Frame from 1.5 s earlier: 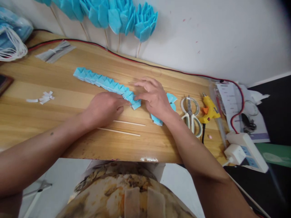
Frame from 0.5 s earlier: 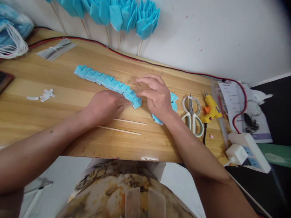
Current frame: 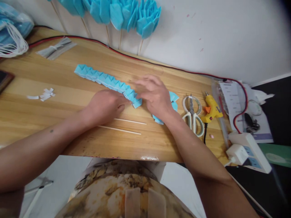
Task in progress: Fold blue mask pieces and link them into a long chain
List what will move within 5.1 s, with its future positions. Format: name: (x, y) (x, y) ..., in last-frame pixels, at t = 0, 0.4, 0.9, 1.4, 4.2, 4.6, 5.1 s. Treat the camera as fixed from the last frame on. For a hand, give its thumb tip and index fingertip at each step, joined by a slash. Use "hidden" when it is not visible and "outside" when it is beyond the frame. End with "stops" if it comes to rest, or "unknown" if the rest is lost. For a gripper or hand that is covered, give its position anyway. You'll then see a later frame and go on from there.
long chain of folded blue mask pieces: (109, 81) (109, 81) (109, 81) (108, 81) (111, 84) (111, 85) (112, 89)
right hand: (144, 92)/(136, 99) (140, 96)/(133, 100) (143, 91)/(136, 99) (142, 94)/(135, 102) (137, 93)/(126, 93) (136, 94)/(126, 95) (134, 93)/(123, 93)

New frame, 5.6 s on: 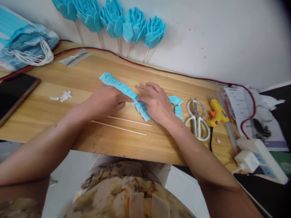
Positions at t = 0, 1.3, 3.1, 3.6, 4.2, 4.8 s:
long chain of folded blue mask pieces: (126, 92) (127, 92) (129, 95) (129, 95) (131, 97) (131, 99)
right hand: (142, 99)/(136, 102) (144, 99)/(135, 102) (141, 91)/(131, 92) (137, 93)/(129, 95) (139, 92)/(131, 94) (137, 91)/(129, 93)

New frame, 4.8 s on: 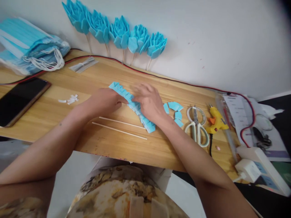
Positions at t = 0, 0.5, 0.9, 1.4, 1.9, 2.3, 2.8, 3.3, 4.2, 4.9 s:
left hand: (119, 100)/(125, 102) (115, 99)/(123, 100) (115, 99)/(123, 101) (112, 95)/(118, 97) (113, 96)/(120, 99) (114, 97)/(119, 99) (111, 94)/(117, 95) (110, 94)/(118, 96) (107, 91)/(114, 93) (106, 90)/(112, 91)
right hand: (139, 97)/(131, 98) (140, 99)/(131, 100) (135, 95)/(127, 97) (135, 96)/(127, 99) (132, 90)/(123, 91) (133, 91)/(124, 93) (132, 92)/(124, 97) (129, 87)/(120, 89) (129, 83)/(118, 80) (126, 88)/(119, 90)

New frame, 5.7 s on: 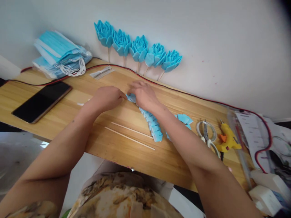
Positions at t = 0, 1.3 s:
left hand: (120, 98)/(126, 99) (138, 111)/(141, 104)
right hand: (135, 93)/(127, 93) (196, 112)/(189, 98)

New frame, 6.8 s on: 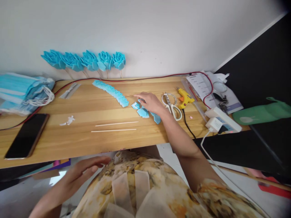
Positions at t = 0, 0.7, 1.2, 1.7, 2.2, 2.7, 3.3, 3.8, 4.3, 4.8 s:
small folded blue mask piece: (135, 106) (137, 92) (134, 97) (133, 99) (135, 102) (134, 99) (131, 97) (132, 93) stops
left hand: (95, 166)/(108, 156) (142, 97)/(138, 100) (133, 99)/(131, 102) (132, 100)/(130, 104) (133, 101)/(131, 105) (132, 99)/(130, 102) (128, 94)/(125, 98) (130, 98)/(131, 97) (130, 99)/(131, 99) (130, 101)/(131, 101)
right hand: (141, 100)/(133, 96) (140, 93)/(138, 83) (136, 97)/(133, 89) (135, 95)/(132, 94) (136, 96)/(135, 100) (137, 94)/(136, 98) (133, 99)/(134, 102) (134, 97)/(133, 100) (135, 99)/(133, 100) (134, 100)/(132, 102)

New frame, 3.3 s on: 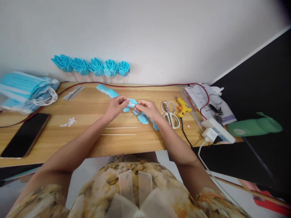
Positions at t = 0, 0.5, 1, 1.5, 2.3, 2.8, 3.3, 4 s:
left hand: (130, 101)/(127, 103) (131, 104)/(132, 104) (132, 105)/(132, 105) (132, 106)/(132, 107) (130, 106)/(132, 109) (129, 99)/(130, 103) (134, 105)/(131, 106) (131, 102)/(129, 103)

